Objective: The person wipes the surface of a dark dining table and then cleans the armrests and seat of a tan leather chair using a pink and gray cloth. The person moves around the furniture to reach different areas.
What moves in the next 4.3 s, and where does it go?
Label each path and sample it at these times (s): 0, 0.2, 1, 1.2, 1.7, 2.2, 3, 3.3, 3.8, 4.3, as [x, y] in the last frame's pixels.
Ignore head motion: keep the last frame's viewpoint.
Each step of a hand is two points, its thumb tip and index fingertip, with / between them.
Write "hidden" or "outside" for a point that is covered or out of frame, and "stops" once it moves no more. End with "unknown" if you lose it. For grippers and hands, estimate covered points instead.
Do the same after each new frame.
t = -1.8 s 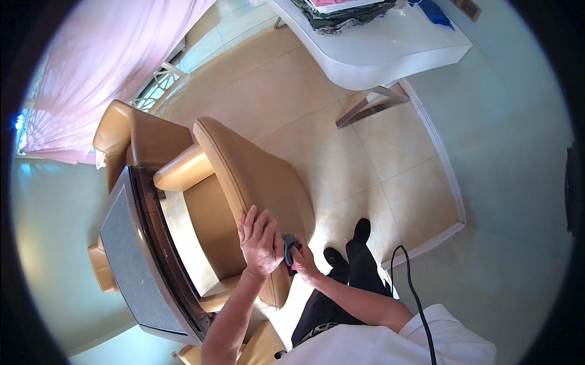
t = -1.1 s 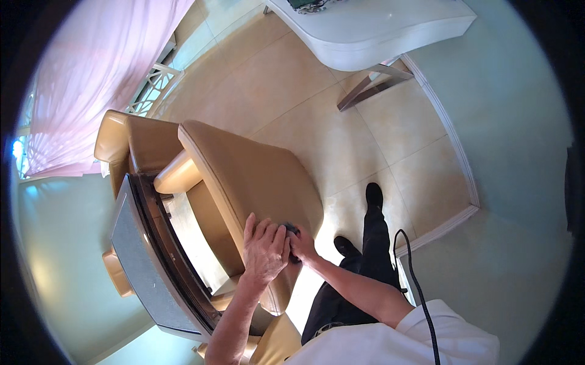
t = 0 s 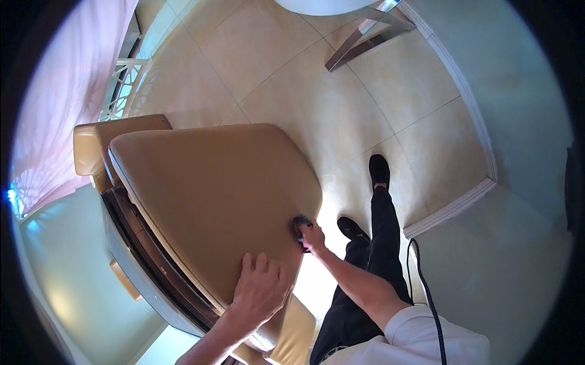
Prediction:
pink and gray cloth: [301, 230] [283, 242] [232, 206] [266, 183] [218, 183] [207, 189] [168, 147] [196, 129] [241, 152] [197, 144]
left hand: [289, 286]/[279, 269] [282, 275]/[276, 255] [225, 245]/[224, 229] [212, 238]/[215, 220] [209, 215]/[199, 189] [201, 208]/[183, 182] [177, 177]/[143, 163] [168, 151]/[146, 141] [159, 167]/[147, 156] [163, 156]/[146, 147]
right hand: [299, 227]/[301, 227] [275, 254]/[275, 240] [238, 215]/[233, 198] [261, 182]/[260, 171] [224, 185]/[217, 168] [207, 189]/[199, 173] [164, 143]/[162, 133] [190, 123]/[193, 130] [235, 146]/[240, 150] [192, 140]/[194, 142]

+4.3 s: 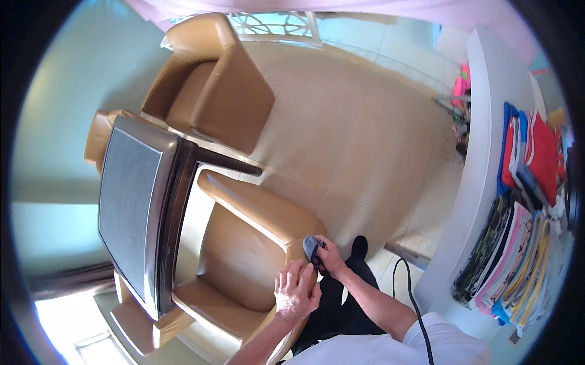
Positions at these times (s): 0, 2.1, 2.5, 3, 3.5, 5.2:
pink and gray cloth: [313, 250] [317, 242] [315, 233] [293, 218] [302, 209] [269, 193]
left hand: [316, 285]/[311, 265] [297, 221]/[294, 219] [300, 221]/[294, 213] [307, 218]/[296, 207] [298, 205]/[276, 202] [253, 190]/[228, 192]
right hand: [313, 245]/[310, 240] [312, 236]/[316, 238] [312, 229]/[315, 231] [294, 216]/[293, 220] [294, 211]/[293, 212] [261, 188]/[264, 193]

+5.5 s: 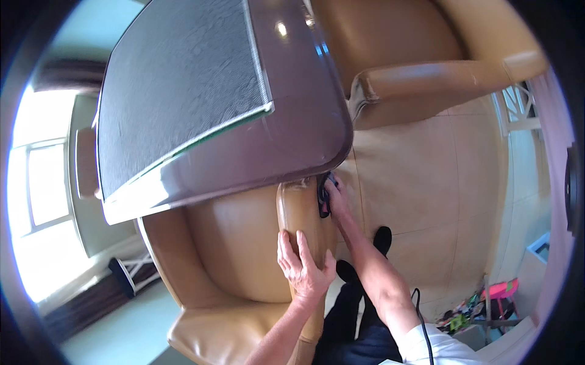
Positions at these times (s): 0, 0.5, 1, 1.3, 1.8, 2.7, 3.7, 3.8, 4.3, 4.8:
pink and gray cloth: [324, 193] [328, 258] [314, 215] [319, 268] [310, 199] [317, 283] [314, 259] [318, 250] [314, 275] [323, 271]
left hand: [324, 254]/[299, 232] [321, 254]/[296, 231] [317, 239]/[295, 220] [316, 242]/[301, 221] [326, 266]/[330, 247] [318, 264]/[323, 250] [322, 283]/[325, 269] [324, 282]/[326, 268] [320, 283]/[323, 270] [322, 286]/[324, 272]
right hand: [324, 180]/[321, 179] [330, 245]/[328, 251] [319, 209]/[314, 205] [317, 264]/[314, 258] [314, 190]/[314, 181] [318, 278]/[319, 271] [314, 260]/[317, 250] [313, 256]/[318, 245] [317, 266]/[316, 262] [326, 263]/[325, 265]

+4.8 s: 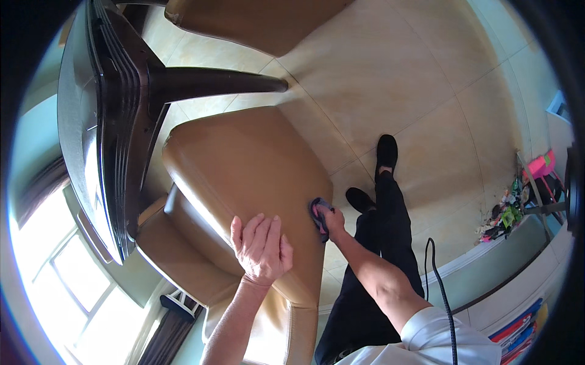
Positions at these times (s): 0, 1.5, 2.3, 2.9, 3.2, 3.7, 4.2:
pink and gray cloth: [319, 216] [327, 223] [301, 283] [296, 307] [298, 322] outside outside
left hand: [281, 236]/[276, 220] [308, 209]/[294, 192] [297, 317]/[294, 312] [293, 327]/[284, 326] [272, 323]/[266, 325] [227, 314]/[214, 323] [214, 311]/[211, 308]
right hand: [315, 206]/[319, 208] [304, 185]/[292, 187] [289, 292]/[290, 272] [294, 316]/[283, 294] [298, 328]/[279, 311] outside outside

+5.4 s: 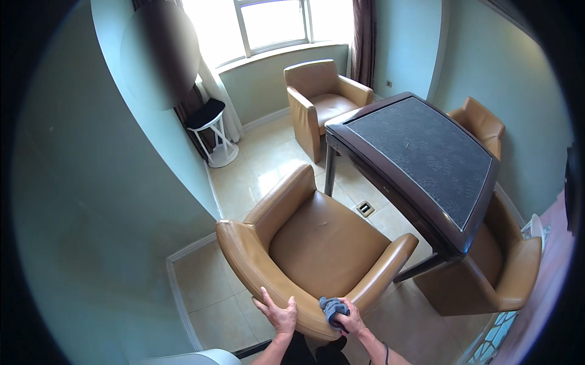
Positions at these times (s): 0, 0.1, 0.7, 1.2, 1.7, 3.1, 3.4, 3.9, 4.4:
pink and gray cloth: [334, 311] [337, 310] [328, 319] [314, 321] [311, 317] [430, 276] [437, 272] [439, 264] [453, 246]
left hand: [291, 299]/[259, 287] [293, 299]/[260, 287] [281, 304]/[255, 285] [268, 301]/[251, 284] [314, 338]/[314, 328] [427, 261]/[420, 253] [446, 254]/[445, 248] [453, 250]/[458, 242] [458, 255]/[460, 249]
right hand: [331, 313]/[334, 301] [335, 310]/[337, 302] [327, 317]/[332, 313] [312, 321]/[320, 314] [308, 320]/[318, 307] [439, 267]/[434, 265] [445, 261]/[441, 263] [444, 256]/[441, 258] [457, 242]/[454, 244]

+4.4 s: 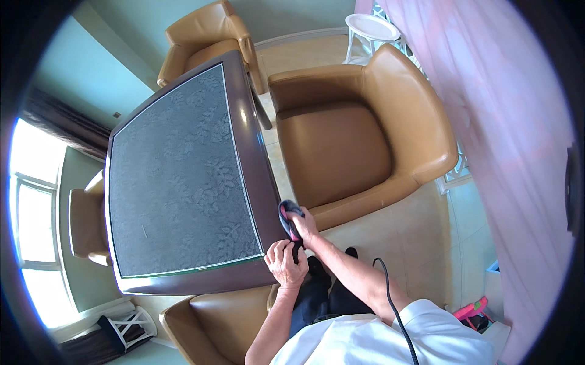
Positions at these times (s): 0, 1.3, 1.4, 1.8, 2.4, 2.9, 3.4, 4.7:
pink and gray cloth: [290, 221] [313, 221] [329, 216] [365, 200] [388, 197] [433, 202] [435, 154] [399, 80]
left hand: [299, 249]/[293, 245] [284, 253]/[274, 243] [283, 253]/[273, 243] [279, 251]/[269, 241] [350, 222]/[343, 210] [421, 176]/[408, 169] [428, 152]/[410, 139] [418, 101]/[397, 96]
right hand: [288, 213]/[289, 212] [317, 222]/[315, 207] [330, 217]/[329, 202] [366, 202]/[372, 185] [388, 199]/[397, 183] [433, 195]/[437, 192] [436, 151]/[437, 143] [399, 84]/[395, 68]

